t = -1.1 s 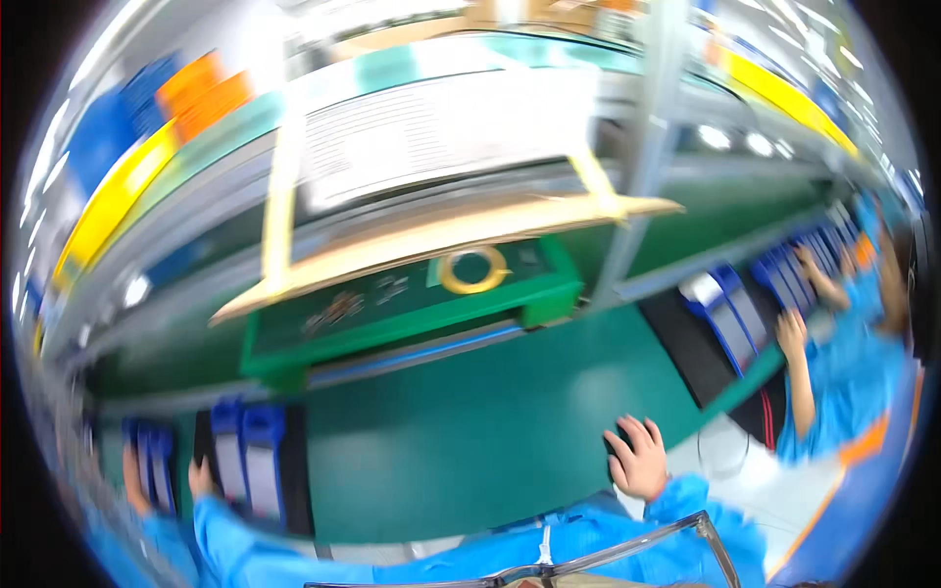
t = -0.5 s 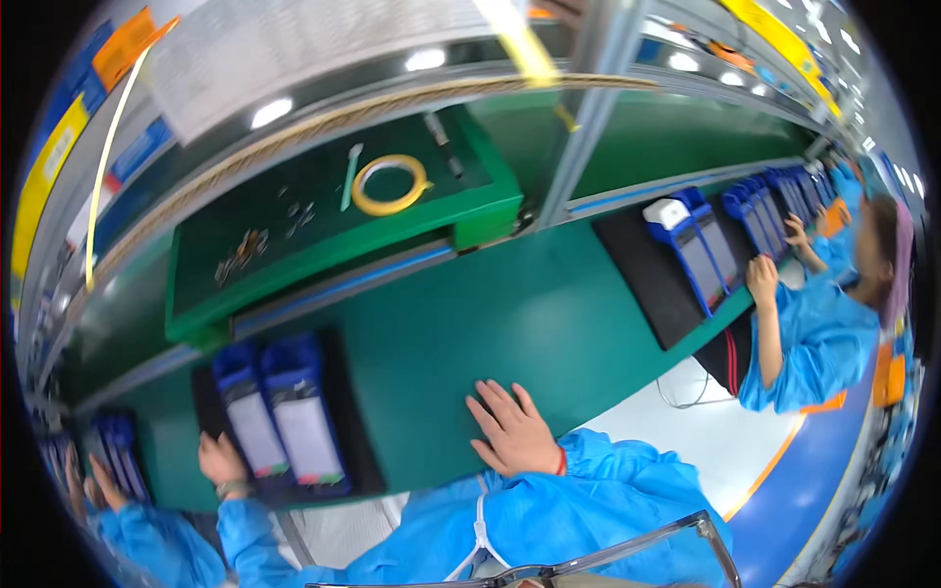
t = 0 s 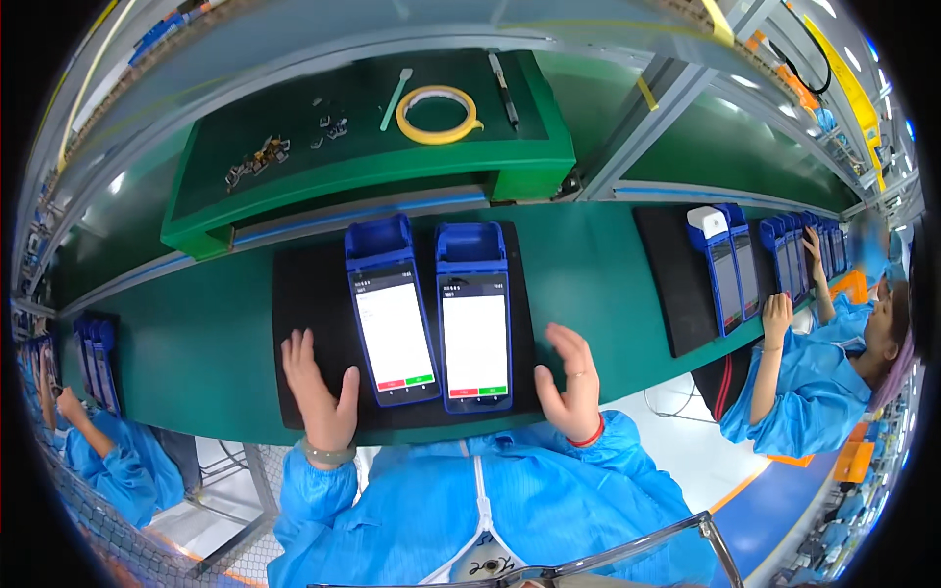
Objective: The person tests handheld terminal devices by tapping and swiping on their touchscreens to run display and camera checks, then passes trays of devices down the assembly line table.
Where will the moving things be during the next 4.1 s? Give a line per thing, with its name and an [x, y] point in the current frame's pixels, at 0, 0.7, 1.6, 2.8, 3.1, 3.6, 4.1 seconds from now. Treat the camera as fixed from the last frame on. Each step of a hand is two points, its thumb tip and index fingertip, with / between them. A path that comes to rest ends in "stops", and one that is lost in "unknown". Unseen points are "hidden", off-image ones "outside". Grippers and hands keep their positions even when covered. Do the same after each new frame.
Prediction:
left hand: [349, 374]/[305, 333] [416, 373]/[348, 301] [363, 297]/[353, 256] [379, 297]/[355, 252] [375, 299]/[350, 253] stops
right hand: [536, 371]/[543, 335] [516, 383]/[525, 336] [565, 315]/[574, 266] unknown

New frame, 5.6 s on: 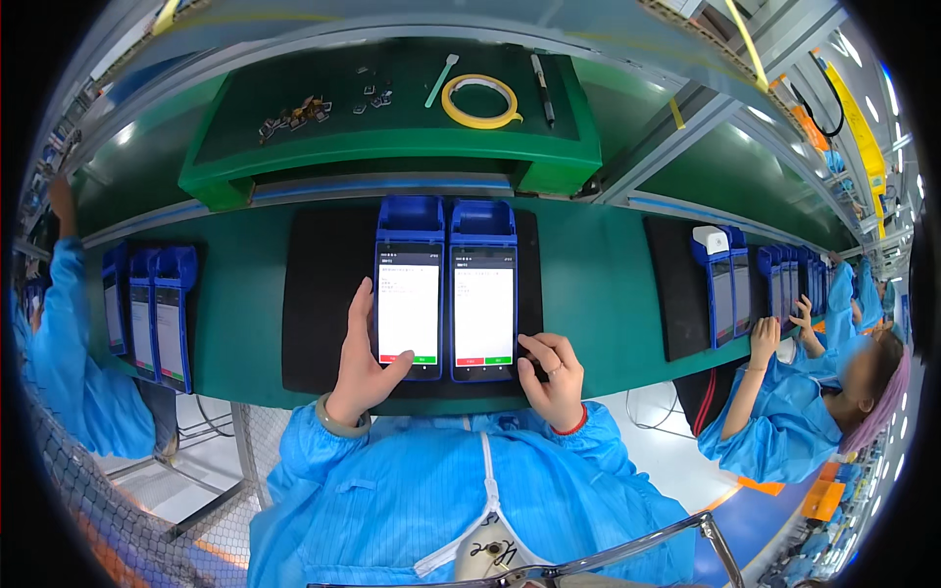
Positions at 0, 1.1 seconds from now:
left hand: [410, 355]/[370, 281] [265, 290]/[267, 279]
right hand: [524, 359]/[523, 338] [566, 368]/[575, 353]

